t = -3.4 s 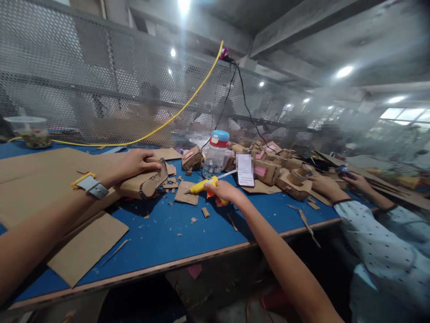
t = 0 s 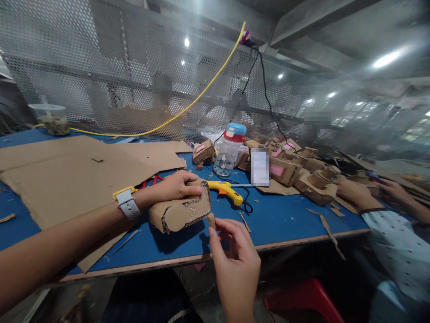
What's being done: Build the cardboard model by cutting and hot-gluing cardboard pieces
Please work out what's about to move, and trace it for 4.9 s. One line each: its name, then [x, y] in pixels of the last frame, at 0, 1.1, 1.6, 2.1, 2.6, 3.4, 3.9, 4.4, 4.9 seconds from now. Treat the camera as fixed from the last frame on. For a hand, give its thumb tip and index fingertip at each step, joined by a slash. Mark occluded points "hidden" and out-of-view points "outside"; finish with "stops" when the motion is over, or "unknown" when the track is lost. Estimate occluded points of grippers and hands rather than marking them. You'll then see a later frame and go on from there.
small rectangular cardboard piece: [212, 221] [199, 219] [195, 216] stops
right hand: [215, 228]/[213, 223] [206, 227]/[200, 221] [202, 224]/[196, 215] [202, 220]/[194, 215] [201, 214]/[195, 216] [202, 214]/[193, 218] [201, 220]/[198, 226] stops

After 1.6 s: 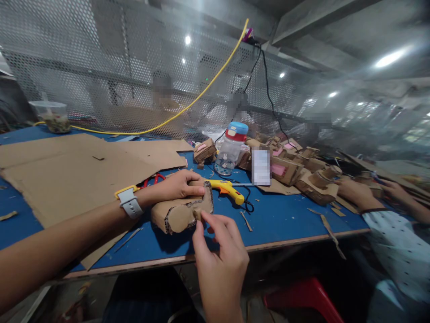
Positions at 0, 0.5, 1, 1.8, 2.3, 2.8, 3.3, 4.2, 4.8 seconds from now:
cardboard box model with round end: [182, 211] [182, 211] [181, 210] [181, 213] [182, 215] [181, 216] [181, 215] [183, 220] [182, 219]
small rectangular cardboard piece: [198, 214] [197, 213] [198, 211] [197, 212] [198, 213] [199, 215] [198, 213] [200, 224] [200, 219]
left hand: [206, 192]/[200, 193] [207, 192]/[198, 194] [209, 192]/[201, 193] [207, 194]/[198, 194] [209, 196]/[197, 196] [210, 197]/[194, 195] [210, 197]/[196, 195] [213, 208]/[200, 200] [211, 204]/[198, 198]
right hand: [205, 223]/[199, 214] [204, 219]/[196, 214] [204, 213]/[198, 215] [204, 213]/[196, 216] [204, 218]/[200, 224] [206, 221]/[205, 227] [204, 219]/[203, 226] [209, 238]/[206, 249] [207, 225]/[204, 234]

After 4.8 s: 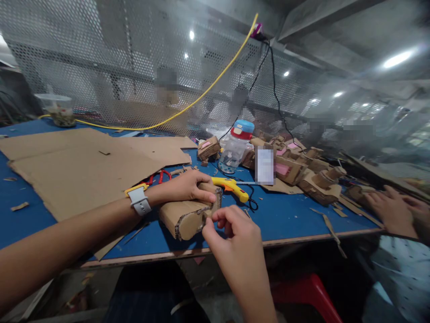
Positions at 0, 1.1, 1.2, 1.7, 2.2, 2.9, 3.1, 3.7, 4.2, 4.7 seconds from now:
cardboard box model with round end: [189, 214] [188, 209] [188, 210] [188, 208] [187, 208] [187, 213] [187, 214] [187, 210] [171, 172] [179, 176]
small rectangular cardboard piece: [208, 215] [206, 210] [205, 208] [204, 206] [203, 206] [200, 217] [199, 217] [200, 212] hidden hidden
left hand: [217, 201]/[204, 195] [217, 192]/[205, 192] [216, 192]/[203, 191] [216, 191]/[204, 191] [215, 192]/[205, 192] [214, 202]/[206, 196] [215, 202]/[206, 195] [212, 194]/[201, 191] [187, 146]/[182, 150] [191, 153]/[182, 158]
right hand: [215, 221]/[212, 230] [218, 218]/[209, 210] [218, 219]/[204, 212] [216, 217]/[200, 212] [214, 215]/[200, 211] [208, 224]/[200, 232] [208, 226]/[199, 233] [209, 219]/[196, 223] [189, 137]/[183, 115] [215, 131]/[228, 106]

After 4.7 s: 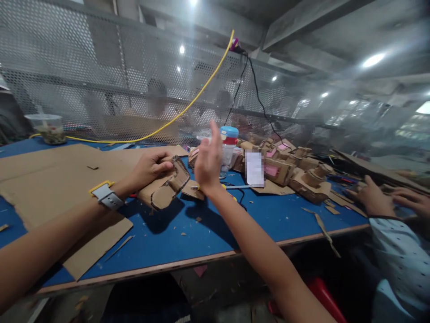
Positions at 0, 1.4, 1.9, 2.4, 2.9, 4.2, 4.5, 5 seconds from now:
cardboard box model with round end: [163, 186] [160, 199] [161, 195] [161, 200] [159, 204] [148, 193] [142, 192] [113, 177]
left hand: [174, 162]/[167, 167] [176, 171]/[177, 174] [177, 169]/[175, 172] [180, 172]/[174, 173] [181, 173]/[173, 172] [172, 168]/[159, 169] [165, 161]/[157, 168] [140, 154]/[129, 155]
right hand: [195, 139]/[206, 116] [172, 157]/[170, 166] [175, 159]/[170, 167] [180, 164]/[173, 171] [180, 167]/[168, 172] unknown

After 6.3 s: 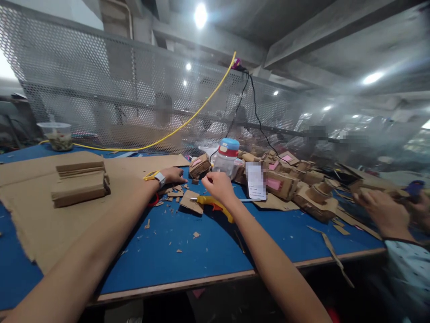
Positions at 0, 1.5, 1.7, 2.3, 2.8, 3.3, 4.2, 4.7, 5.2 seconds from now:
small cardboard tab: hidden hidden hidden [204, 167] [204, 170] [206, 170] [204, 170] [190, 159] [165, 158]
left hand: [188, 183]/[182, 181] [195, 182]/[195, 184] [197, 179]/[194, 181] [204, 172]/[202, 172] [204, 175]/[202, 177] [202, 174]/[200, 178] [201, 173]/[207, 165] [187, 161]/[186, 158] [162, 161]/[159, 161]
right hand: [205, 178]/[207, 188] [202, 178]/[203, 188] [203, 177]/[203, 184] [200, 171]/[200, 167] [200, 171]/[207, 175] [204, 172]/[206, 175] [205, 173]/[203, 171] [190, 176]/[186, 178] unknown

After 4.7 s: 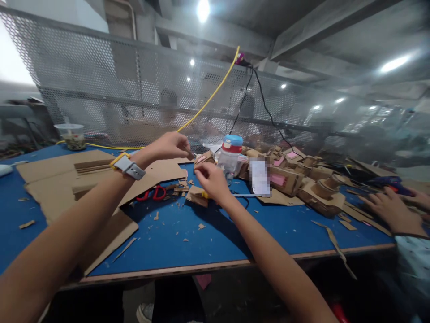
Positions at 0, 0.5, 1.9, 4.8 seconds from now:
small cardboard tab: [193, 155] [170, 154] [139, 134] hidden
red-handled scissors: [155, 193] hidden [159, 213] hidden
left hand: [191, 158]/[191, 155] [167, 157]/[165, 157] [134, 141]/[132, 138] unknown

